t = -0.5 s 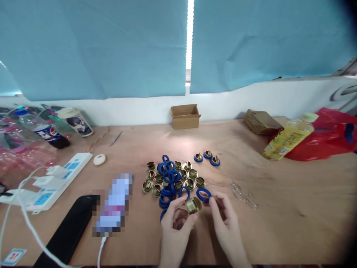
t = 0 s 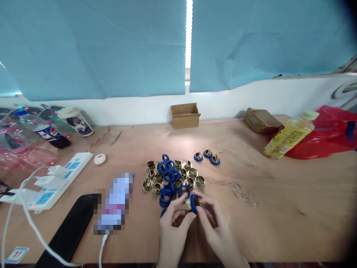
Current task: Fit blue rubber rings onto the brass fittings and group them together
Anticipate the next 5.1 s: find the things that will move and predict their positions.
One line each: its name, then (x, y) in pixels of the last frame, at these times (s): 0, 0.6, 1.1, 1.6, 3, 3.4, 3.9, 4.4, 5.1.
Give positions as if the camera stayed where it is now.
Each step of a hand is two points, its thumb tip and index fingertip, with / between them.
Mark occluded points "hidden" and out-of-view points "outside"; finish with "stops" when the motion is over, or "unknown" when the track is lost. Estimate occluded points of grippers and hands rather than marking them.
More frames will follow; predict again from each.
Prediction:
brass fitting: (190, 203) (192, 204) (192, 210) (193, 215) (194, 216) (193, 208) (196, 211) (198, 212) (194, 210)
blue rubber ring: (194, 203) (189, 202) (191, 206) (193, 212) (194, 215) (194, 208) (196, 211) (198, 211) (194, 211)
left hand: (192, 211)/(186, 196) (186, 210)/(186, 195) (184, 211)/(188, 199) (187, 210)/(192, 206) (190, 208)/(194, 208) (195, 216)/(192, 201) (197, 218)/(193, 200) (199, 220)/(195, 201) (200, 221)/(190, 198)
right hand: (200, 211)/(196, 201) (195, 215)/(191, 194) (201, 209)/(194, 198) (202, 213)/(198, 224) (200, 211)/(198, 220) (199, 210)/(196, 214) (203, 212)/(198, 216) (204, 213)/(197, 216) (206, 225)/(195, 219)

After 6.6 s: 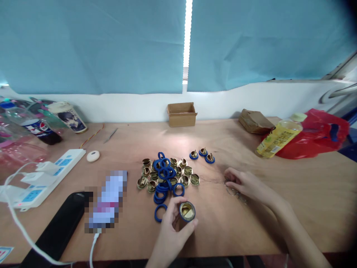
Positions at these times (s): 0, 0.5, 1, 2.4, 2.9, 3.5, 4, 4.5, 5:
brass fitting: (187, 211) (188, 211) (190, 175) (190, 180) (190, 184) (195, 182) (224, 166) (221, 167) (218, 165)
blue rubber ring: (187, 211) (188, 211) (190, 175) (189, 180) (193, 183) (195, 181) (223, 167) (221, 168) (217, 166)
left hand: (194, 220)/(188, 204) (196, 220)/(189, 203) (197, 184)/(191, 170) (195, 191)/(191, 171) (196, 193)/(189, 179) (195, 191)/(194, 179) (194, 192)/(197, 195) (193, 189)/(197, 192) (190, 186)/(194, 188)
right hand: (228, 182)/(227, 182) (226, 183)/(225, 181) (222, 183)/(224, 181) (207, 167)/(207, 170) (199, 172)/(200, 176) (198, 179)/(200, 189) (225, 163)/(228, 170) (224, 163)/(225, 170) (216, 161)/(217, 164)

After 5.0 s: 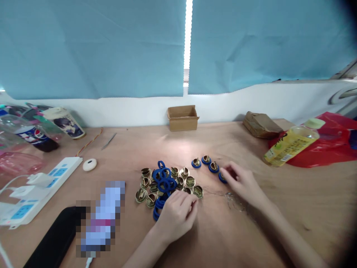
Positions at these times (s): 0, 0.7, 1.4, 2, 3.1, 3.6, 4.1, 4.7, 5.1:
brass fitting: (198, 192) (194, 201) (186, 194) (186, 200) (187, 201) (186, 200) (190, 199) (193, 197) (194, 201)
left hand: (194, 202)/(199, 204) (199, 208)/(196, 192) (194, 199)/(191, 184) (195, 200)/(195, 197) (192, 201)/(194, 201) (191, 200)/(192, 199) (199, 209)/(195, 185) (200, 209)/(201, 196) (204, 214)/(202, 200)
right hand: (222, 171)/(222, 174) (200, 194)/(201, 200) (205, 191)/(203, 186) (202, 198)/(201, 190) (200, 199)/(200, 194) (197, 194)/(201, 204) (205, 187)/(206, 197) (205, 191)/(206, 200) (200, 196)/(202, 202)

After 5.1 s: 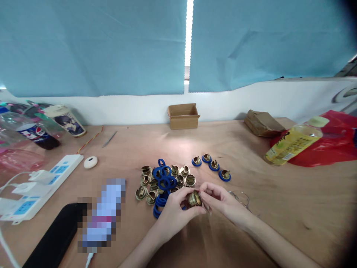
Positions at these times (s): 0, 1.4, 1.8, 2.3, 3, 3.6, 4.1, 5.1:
brass fitting: (194, 199) (194, 198) (193, 196) (193, 197) (195, 201) (198, 201) (201, 200) (201, 188)
left hand: (204, 212)/(202, 198) (193, 205)/(198, 194) (195, 202)/(197, 191) (198, 206)/(197, 191) (197, 207)/(202, 195) (193, 208)/(200, 196) (204, 211)/(199, 198) (170, 182)/(170, 174)
right hand: (200, 194)/(202, 200) (200, 207)/(193, 208) (200, 203)/(200, 205) (199, 205)/(199, 205) (200, 198)/(204, 196) (198, 208)/(203, 204) (200, 191)/(197, 193) (203, 184)/(199, 186)

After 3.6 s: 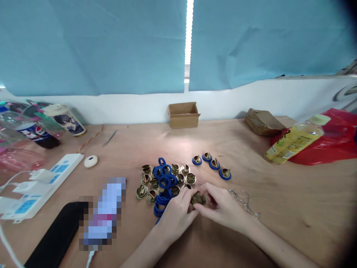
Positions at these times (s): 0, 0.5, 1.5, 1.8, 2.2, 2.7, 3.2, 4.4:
brass fitting: (199, 199) (201, 198) (202, 187) (201, 187) (201, 188) (199, 189) (199, 190) (195, 194)
blue rubber ring: hidden (171, 181) (171, 181) (171, 180) (171, 181) (172, 181) (191, 186) (197, 194)
left hand: (194, 206)/(200, 194) (204, 209)/(199, 196) (170, 181)/(170, 173) (167, 182)/(169, 176) (170, 180)/(172, 178) (175, 181)/(173, 181) (192, 190)/(185, 192) (199, 204)/(198, 188)
right hand: (198, 206)/(203, 202) (200, 189)/(197, 192) (203, 183)/(200, 184) (203, 183)/(199, 184) (202, 184)/(199, 187) (201, 187)/(198, 188) (200, 196)/(197, 187) (199, 205)/(196, 188)

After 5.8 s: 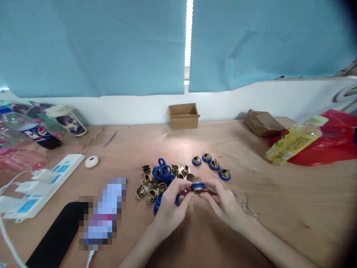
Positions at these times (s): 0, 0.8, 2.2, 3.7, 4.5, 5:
brass fitting: (197, 185) (197, 187) (198, 193) (234, 168) stops
blue rubber ring: (197, 187) (197, 192) (197, 196) (234, 170) stops
brass fitting: (187, 190) (187, 190) (187, 190) (187, 190) (188, 189) (194, 184)
left hand: (190, 193)/(193, 188) (187, 197)/(192, 193) (187, 194)/(192, 194) (196, 206)/(198, 210) (203, 214)/(198, 222) (193, 197)/(191, 180)
right hand: (203, 195)/(199, 184) (203, 195)/(200, 193) (201, 191)/(197, 183) (237, 160)/(235, 160) (193, 195)/(183, 190) (200, 187)/(203, 185)

